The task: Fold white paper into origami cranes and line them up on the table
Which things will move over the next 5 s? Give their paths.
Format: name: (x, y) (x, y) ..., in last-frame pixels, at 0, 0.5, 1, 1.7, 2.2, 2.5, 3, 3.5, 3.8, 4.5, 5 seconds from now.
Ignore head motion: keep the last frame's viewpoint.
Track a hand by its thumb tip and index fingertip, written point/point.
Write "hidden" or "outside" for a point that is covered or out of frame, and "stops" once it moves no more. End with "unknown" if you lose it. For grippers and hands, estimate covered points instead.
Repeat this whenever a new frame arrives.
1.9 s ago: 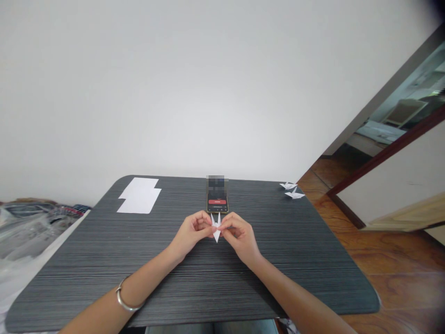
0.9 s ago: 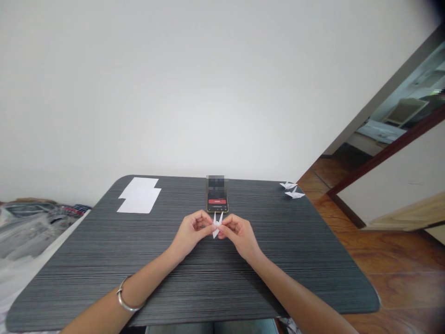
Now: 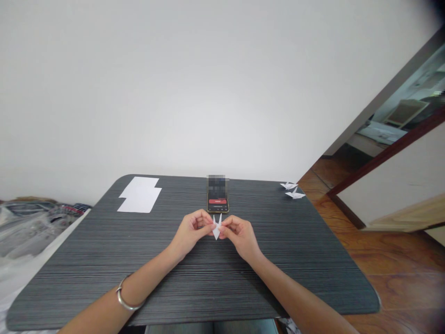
white origami crane: (217, 228) (216, 228) (217, 230) (219, 232) (216, 234) (216, 235) (220, 219) (220, 222) (221, 222) (221, 219) (220, 225)
left hand: (219, 226)/(212, 225) (218, 224)/(216, 226) (219, 226)/(217, 225) (223, 233)/(218, 231) (224, 232)/(218, 237) (224, 233)/(218, 238) (215, 220)/(209, 222) (219, 224)/(214, 231) (219, 224)/(214, 232) (215, 220)/(209, 230) (219, 227)/(220, 217)
right hand: (218, 228)/(221, 229) (218, 228)/(220, 228) (219, 225)/(220, 230) (225, 223)/(223, 222) (222, 229)/(224, 227) (222, 230)/(224, 228) (229, 220)/(231, 219) (228, 216)/(223, 217) (228, 216)/(230, 226) (234, 213)/(235, 223) (230, 216)/(231, 225)

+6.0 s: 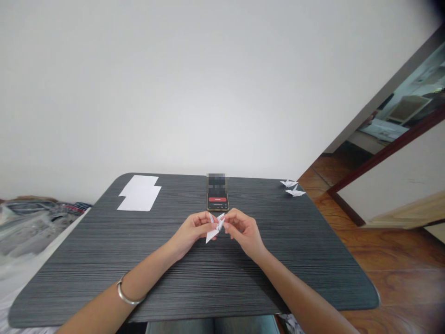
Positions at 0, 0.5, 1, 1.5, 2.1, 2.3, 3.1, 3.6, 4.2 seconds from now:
right hand: (224, 224)/(221, 223) (222, 226)/(219, 224) (222, 226)/(219, 224) (221, 227)/(222, 226) (224, 226)/(221, 231) (225, 226)/(221, 233) (225, 230)/(224, 234) (225, 221)/(222, 231) (220, 226)/(220, 229)

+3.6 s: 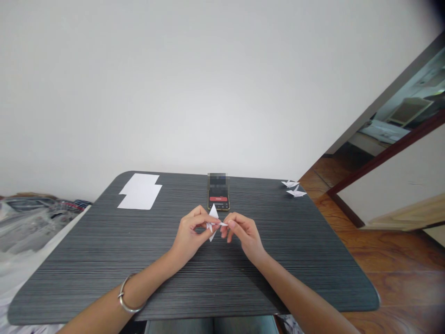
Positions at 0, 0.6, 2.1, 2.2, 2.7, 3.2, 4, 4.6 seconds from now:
right hand: (228, 221)/(224, 231) (222, 226)/(222, 229) (222, 225)/(225, 227) (224, 225)/(225, 226) (224, 229)/(223, 231) (223, 227)/(224, 232) (224, 228)/(225, 232) (225, 228)/(228, 222)

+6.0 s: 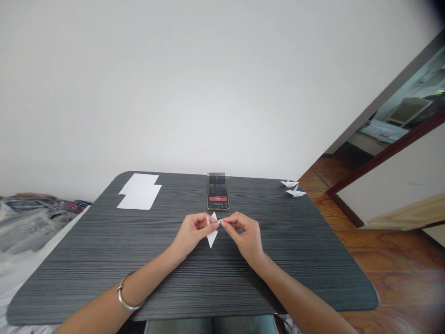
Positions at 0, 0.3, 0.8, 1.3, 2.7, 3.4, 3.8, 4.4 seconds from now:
white origami crane: (213, 229) (213, 229) (212, 229) (213, 229) (215, 219) (218, 220) (219, 219) (221, 215)
left hand: (221, 224)/(218, 229) (221, 225)/(217, 228) (220, 224)/(213, 230) (222, 226)/(218, 228) (210, 214)/(203, 206) (214, 216)/(211, 225) (213, 216)/(209, 226) (209, 211)/(213, 217)
right hand: (223, 223)/(221, 225) (223, 221)/(222, 226) (226, 215)/(220, 219) (220, 221)/(221, 228) (220, 222)/(220, 233) (225, 217)/(226, 228) (226, 217)/(229, 229) (228, 214)/(230, 225)

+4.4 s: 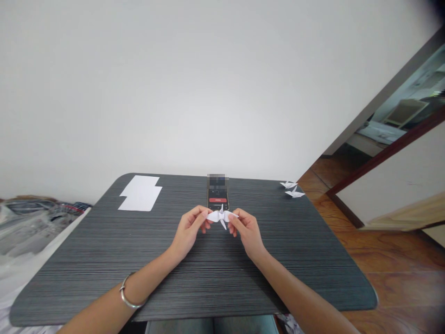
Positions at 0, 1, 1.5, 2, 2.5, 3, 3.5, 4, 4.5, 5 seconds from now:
white origami crane: (222, 216) (277, 217) (225, 225) (219, 228) (219, 228) (242, 213) (302, 208) (305, 206) (304, 205) (302, 205)
left hand: (210, 212)/(214, 218) (214, 219)/(217, 219) (221, 234)/(220, 224) (216, 224)/(215, 227) (215, 221)/(215, 220) (212, 215)/(216, 224) stops
right hand: (228, 215)/(231, 226) (279, 227)/(283, 227) (228, 235)/(234, 235) (231, 224)/(229, 232) (228, 225)/(230, 236) (251, 218)/(250, 225) (309, 214)/(307, 216) (313, 210)/(313, 213) (311, 209)/(311, 211) (309, 208)/(309, 211)

